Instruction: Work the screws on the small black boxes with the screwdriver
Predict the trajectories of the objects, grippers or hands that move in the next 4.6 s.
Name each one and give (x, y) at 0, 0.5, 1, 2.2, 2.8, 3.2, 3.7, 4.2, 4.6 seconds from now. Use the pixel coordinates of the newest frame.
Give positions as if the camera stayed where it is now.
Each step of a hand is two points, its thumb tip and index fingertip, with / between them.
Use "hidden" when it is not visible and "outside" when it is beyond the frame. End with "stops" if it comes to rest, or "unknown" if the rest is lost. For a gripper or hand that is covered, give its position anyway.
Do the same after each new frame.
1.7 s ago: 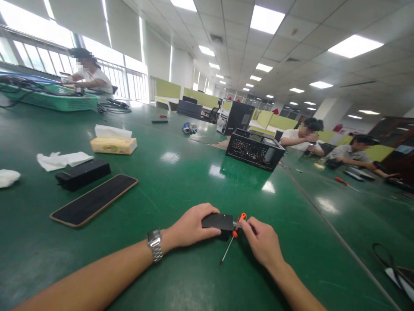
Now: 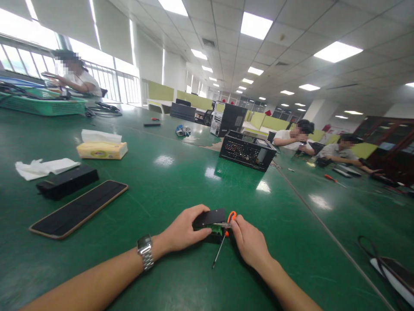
clear-handled tester screwdriver: (224, 225) (227, 226) (228, 225) (220, 223) (239, 209) (242, 209) (238, 213) stops
right hand: (233, 222)/(234, 231) (229, 225)/(230, 232) (227, 223)/(229, 232) (225, 226)/(228, 235) (244, 214)/(244, 223) (247, 211)/(246, 211) (245, 215)/(244, 215) stops

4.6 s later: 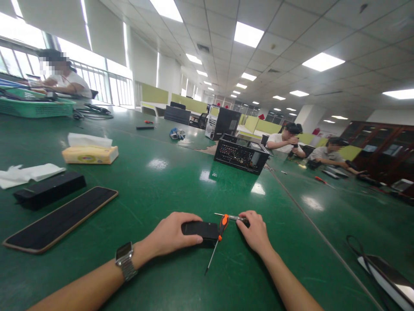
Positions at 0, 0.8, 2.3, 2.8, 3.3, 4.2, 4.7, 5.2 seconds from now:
small black box: (201, 232) (201, 231) hidden outside stops
small black box: (51, 190) (51, 190) (51, 190) hidden hidden (208, 244) stops
orange and black screwdriver: (220, 238) (220, 238) (220, 238) (218, 238) (225, 246) (235, 203) (227, 211) (227, 214)
right hand: (239, 220)/(238, 218) (240, 220)/(239, 218) (240, 218)/(241, 215) (221, 228)/(223, 223) (220, 235)/(218, 233) (251, 179)/(239, 194) (239, 183)/(240, 186) (242, 181)/(239, 191)

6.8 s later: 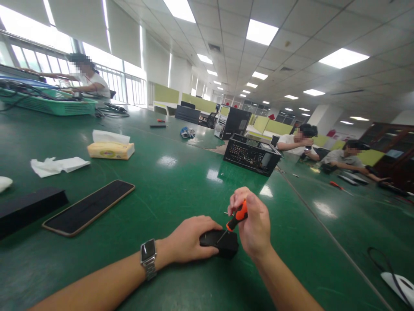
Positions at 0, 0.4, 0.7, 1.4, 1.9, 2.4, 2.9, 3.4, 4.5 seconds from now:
orange and black screwdriver: (231, 226) (232, 225) (228, 226) (235, 224) (233, 227) (233, 226) (232, 225) (233, 228) (258, 240)
right hand: (248, 194)/(237, 209) (246, 191)/(242, 205) (241, 191)/(236, 197) (247, 189)/(242, 191) (247, 190)/(244, 203) (243, 192)/(237, 194) (247, 191)/(238, 204) (244, 193)/(240, 206) (264, 215)/(266, 225)

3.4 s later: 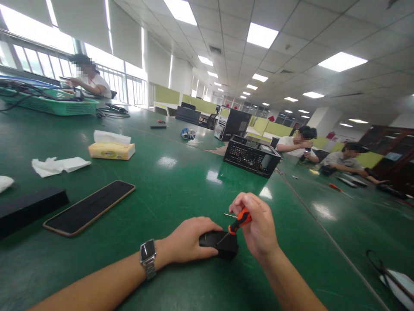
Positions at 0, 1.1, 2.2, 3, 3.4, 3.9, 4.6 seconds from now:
small black box: (219, 243) (218, 242) (215, 236) (215, 238) (212, 235) (214, 240) (214, 241)
orange and black screwdriver: (233, 229) (257, 242) (252, 231) stops
clear-handled tester screwdriver: (230, 216) (230, 216) (246, 219) (247, 214) (257, 205) (233, 209) (228, 214)
left hand: (217, 255)/(224, 234) (215, 253)/(218, 236) (212, 246)/(213, 232) (213, 247)/(215, 230) (212, 243)/(214, 229) (214, 248)/(218, 233) (214, 249)/(219, 234)
right hand: (244, 195)/(239, 207) (264, 216)/(265, 227) (252, 221)/(251, 223) (253, 219)/(252, 220) (265, 212)/(263, 211) (246, 189)/(245, 196) (235, 203)/(231, 198)

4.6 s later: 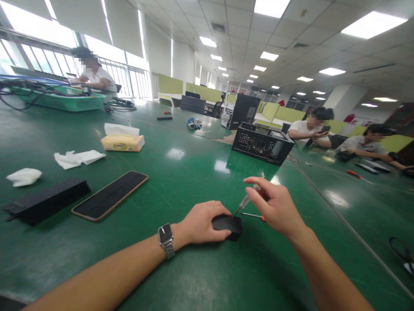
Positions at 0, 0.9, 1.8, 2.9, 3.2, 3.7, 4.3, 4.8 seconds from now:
orange and black screwdriver: (263, 218) (263, 218) (263, 218) (263, 217) (262, 218) (261, 210) (242, 203) (242, 203)
clear-handled tester screwdriver: (246, 200) (247, 204) (246, 222) (247, 229) stops
right hand: (249, 190)/(243, 186) (253, 191)/(246, 189) (253, 229)/(249, 225) (271, 220)/(266, 216) (271, 220)/(265, 216) (268, 208)/(262, 199) (244, 179)/(241, 184) (242, 182)/(245, 185)

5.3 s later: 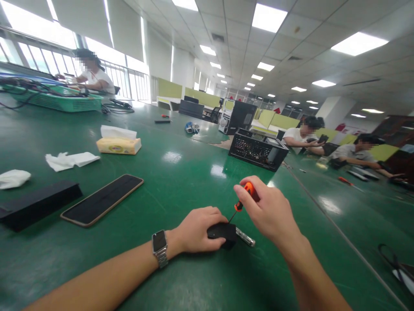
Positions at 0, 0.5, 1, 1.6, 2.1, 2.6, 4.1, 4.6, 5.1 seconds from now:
orange and black screwdriver: (238, 207) (237, 211) (242, 215) stops
clear-handled tester screwdriver: (242, 234) (242, 234) (242, 234) (244, 225) (255, 225) (254, 227) (242, 228) (250, 230) (250, 228)
left hand: (222, 241)/(230, 226) (225, 243)/(230, 226) (225, 243)/(226, 226) (221, 235)/(221, 221) (220, 235)/(220, 221) (221, 238)/(219, 225) (221, 235)/(222, 221) stops
right hand: (238, 187)/(240, 189) (247, 194)/(240, 192) (257, 226)/(251, 218) (249, 230)/(245, 228) (268, 225)/(263, 227) (267, 228)/(261, 225) (248, 226)/(250, 233) (251, 232)/(256, 239) (253, 229)/(258, 239)

